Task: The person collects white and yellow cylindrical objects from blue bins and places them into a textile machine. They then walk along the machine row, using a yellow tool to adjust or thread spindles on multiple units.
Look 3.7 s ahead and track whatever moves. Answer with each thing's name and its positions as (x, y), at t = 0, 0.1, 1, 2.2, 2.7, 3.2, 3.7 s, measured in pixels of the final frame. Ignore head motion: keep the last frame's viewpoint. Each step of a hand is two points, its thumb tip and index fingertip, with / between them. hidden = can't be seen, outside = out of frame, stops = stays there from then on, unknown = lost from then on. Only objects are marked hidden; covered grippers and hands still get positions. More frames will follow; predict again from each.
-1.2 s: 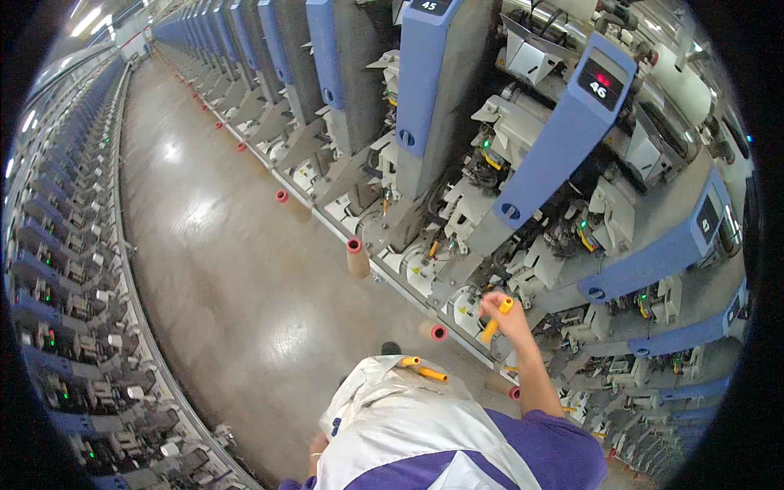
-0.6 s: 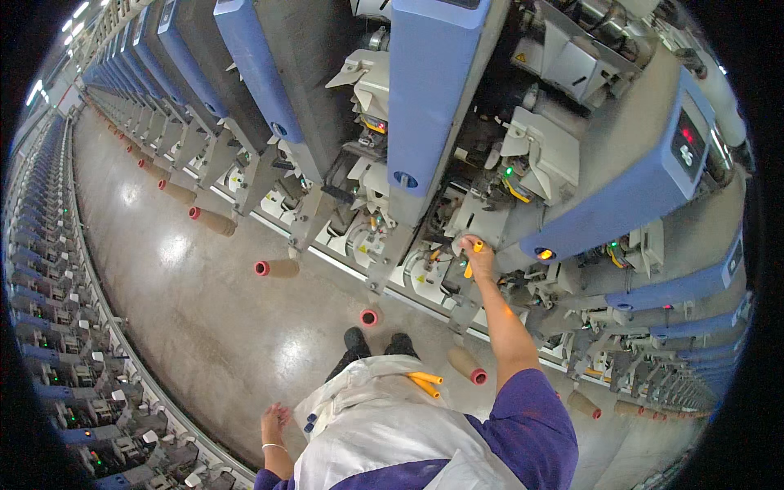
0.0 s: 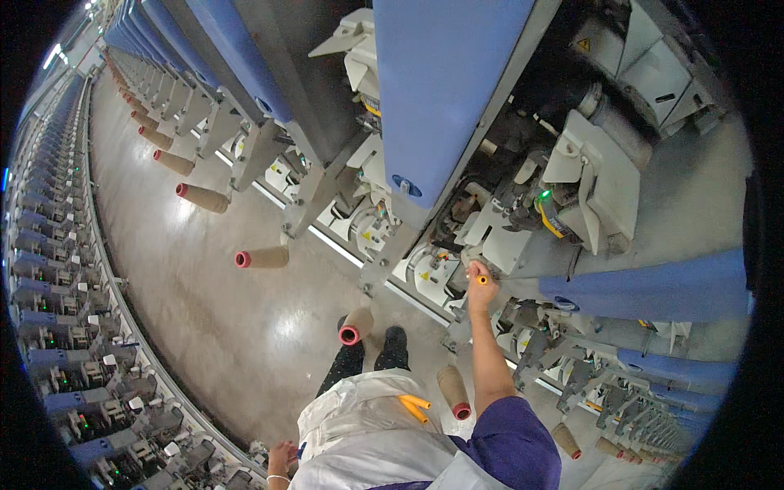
yellow plastic bobbin tube: (481, 279) (482, 282) (205, 275) (113, 201) (85, 231) (83, 281) (72, 301)
left hand: (287, 441)/(291, 441) (290, 441)/(294, 440) (230, 413)/(237, 414) (124, 318)/(130, 323) (126, 330)/(130, 327) (122, 387)/(124, 385) unknown
right hand: (471, 265)/(473, 263) (474, 271)/(476, 268) (190, 263)/(193, 263) (111, 209)/(111, 208) (84, 242)/(85, 241) (81, 288)/(82, 286) (73, 310)/(76, 308)

